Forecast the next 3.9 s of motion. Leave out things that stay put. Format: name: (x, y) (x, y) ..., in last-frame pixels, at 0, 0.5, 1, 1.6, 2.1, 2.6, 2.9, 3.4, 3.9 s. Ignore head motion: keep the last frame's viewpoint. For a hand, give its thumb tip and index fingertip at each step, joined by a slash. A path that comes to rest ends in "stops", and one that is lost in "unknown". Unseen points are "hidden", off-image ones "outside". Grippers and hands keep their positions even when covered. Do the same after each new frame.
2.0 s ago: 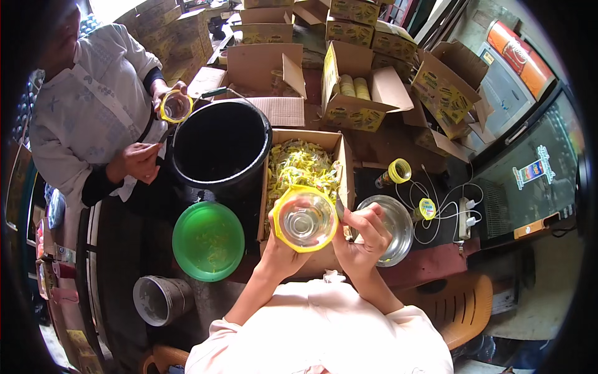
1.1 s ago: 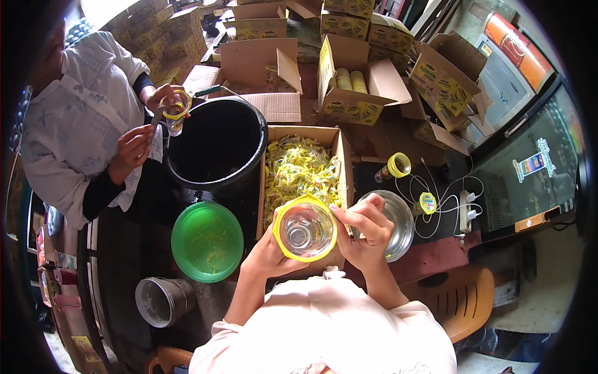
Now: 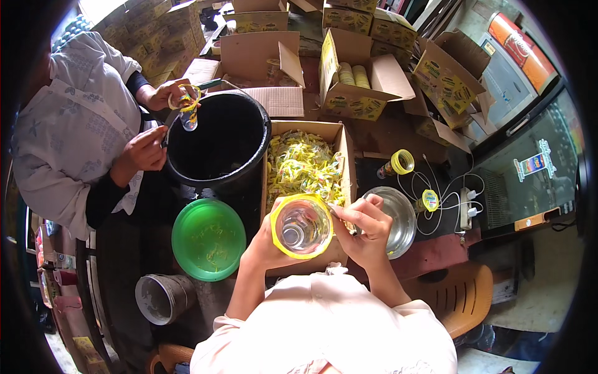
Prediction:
clear plastic cup with yellow rim: (302, 226) (306, 233) (306, 228) (308, 233) (316, 223) (305, 206) (307, 213) (307, 221) (308, 232)
small metal knife blade: (335, 213) (337, 214) (340, 214) (337, 214) (342, 200) (339, 199) (338, 199) (336, 206) (333, 213)
left hand: (320, 249)/(309, 205) (320, 258)/(314, 215) (322, 251)/(310, 207) (321, 260)/(303, 204) (322, 248)/(316, 202) (328, 230)/(303, 183) (323, 233)/(306, 193) (320, 244)/(303, 200) (320, 256)/(308, 209)
right hand: (332, 217)/(332, 212) (334, 218)/(332, 214) (337, 221)/(339, 219) (339, 221)/(340, 218) (340, 213)/(341, 205) (338, 209)/(340, 201) (337, 208)/(339, 201) (338, 215)/(337, 209) (338, 224)/(338, 221)

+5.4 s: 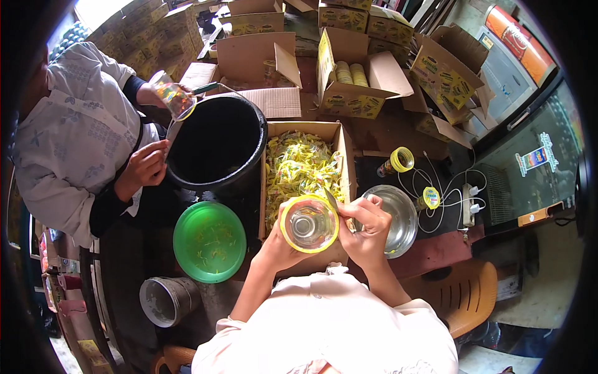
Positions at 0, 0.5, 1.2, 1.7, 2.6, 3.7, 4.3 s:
clear plastic cup with yellow rim: (309, 224) (304, 221) (298, 216) (305, 219) (305, 222) (297, 209) (303, 224)
left hand: (323, 243)/(311, 204) (319, 246)/(304, 198) (318, 237)/(297, 197) (320, 242)/(305, 201) (325, 237)/(307, 200) (317, 235)/(294, 188) (319, 245)/(307, 204)

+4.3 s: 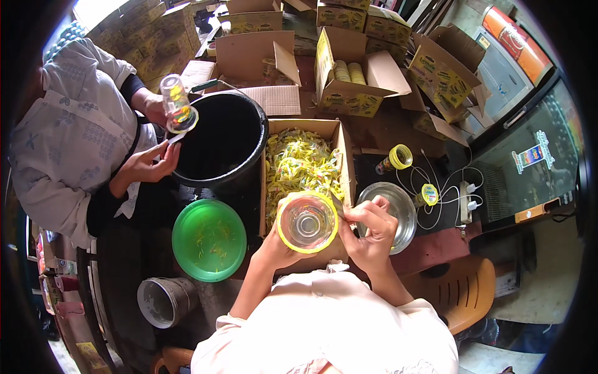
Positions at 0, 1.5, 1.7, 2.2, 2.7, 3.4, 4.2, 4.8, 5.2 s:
clear plastic cup with yellow rim: (307, 223) (315, 233) (313, 227) (300, 213) (298, 205) (300, 215) (310, 238) (323, 244) (319, 235)
small metal knife blade: (339, 207) (339, 209) (342, 207) (335, 204) (331, 186) (328, 190) (336, 213) (352, 222) (360, 178)
left hand: (324, 243)/(312, 203) (327, 250)/(316, 210) (325, 251)/(318, 207) (323, 237)/(304, 188) (319, 228)/(307, 183) (318, 237)/(306, 191) (331, 262)/(317, 213) (338, 265)/(331, 224) (326, 247)/(313, 202)
right hand: (340, 218)/(341, 212) (341, 222)/(345, 220) (343, 221)/(347, 219) (336, 213)/(338, 210) (332, 197)/(336, 193) (332, 202)/(333, 198) (337, 224)/(339, 221) (352, 228)/(353, 223) (358, 191)/(360, 184)

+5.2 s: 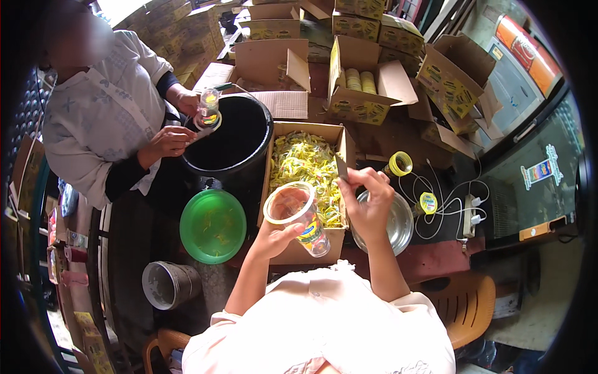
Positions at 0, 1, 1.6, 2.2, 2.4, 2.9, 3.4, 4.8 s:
clear plastic cup with yellow rim: (299, 216) (300, 189) (305, 195) (308, 196) (303, 205) (307, 214) (299, 210) (306, 188)
small metal knife blade: (342, 170) (340, 193) (339, 189) (348, 190) (349, 189) (338, 227) (329, 229) (314, 183)
left hand: (303, 227)/(298, 188) (315, 211)/(309, 183) (321, 222)/(317, 192) (321, 224)/(318, 192) (324, 230)/(298, 178) (329, 240)/(300, 183) (321, 227)/(286, 191) (321, 203)/(295, 163)
right hand: (341, 182)/(342, 175) (338, 198)/(341, 190) (338, 201)/(340, 194) (346, 197)/(349, 191) (350, 202)/(352, 192) (343, 225)/(344, 224) (341, 225)/(341, 227) (339, 189)/(329, 177)

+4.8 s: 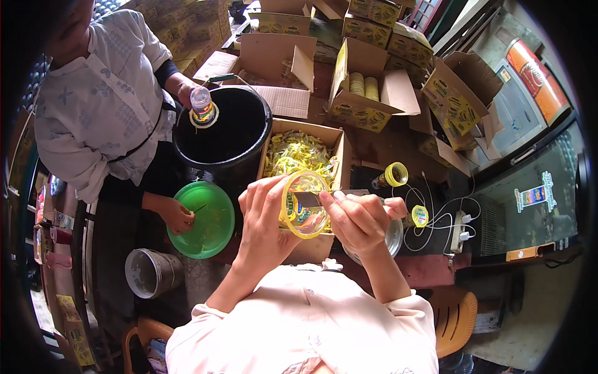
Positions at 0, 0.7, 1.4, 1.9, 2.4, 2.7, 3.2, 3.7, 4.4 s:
clear plastic cup with yellow rim: (301, 204) (291, 204) (300, 205) (290, 207) (290, 209) (297, 216) (302, 222) stops
small metal knife blade: (309, 199) (335, 204) (337, 207) (345, 190) (338, 214) (335, 223) (325, 238) (328, 230) (349, 216)
left hand: (314, 219)/(292, 178) (310, 225)/(288, 182) (314, 220)/(290, 183) (313, 230)/(289, 187) (315, 232)/(290, 183) (321, 240)/(296, 188) (329, 248)/(300, 198) (326, 243)/(305, 198) (325, 244)/(306, 198)
right hand: (333, 206)/(325, 194) (344, 215)/(344, 208) (353, 206)/(348, 206) (354, 204)/(354, 196) (339, 221)/(340, 213) (333, 226)/(339, 222) (332, 233)/(334, 233) (333, 227)/(336, 226) (349, 223)/(352, 219)

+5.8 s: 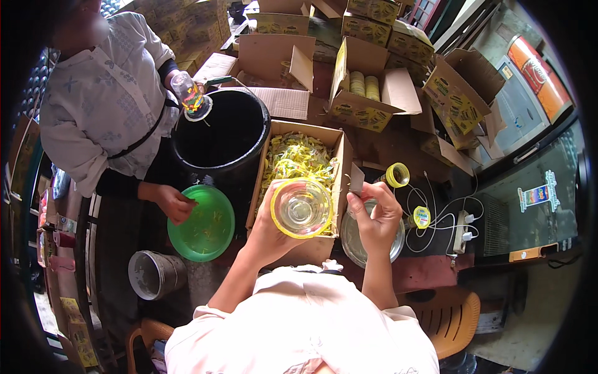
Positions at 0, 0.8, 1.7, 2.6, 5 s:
clear plastic cup with yellow rim: (301, 208) (283, 197) (268, 204) (274, 206) (260, 218)
small metal knife blade: (356, 180) (312, 202) (305, 210) (302, 208) (318, 205)
left hand: (319, 228)/(301, 186) (287, 211)/(285, 179) (273, 218)/(271, 189) (278, 222)/(271, 191) (275, 233)/(261, 202)
right hand: (349, 196)/(355, 187) (326, 210)/(323, 202) (316, 220)/(311, 207) (309, 217)/(311, 198) (319, 215)/(325, 204)

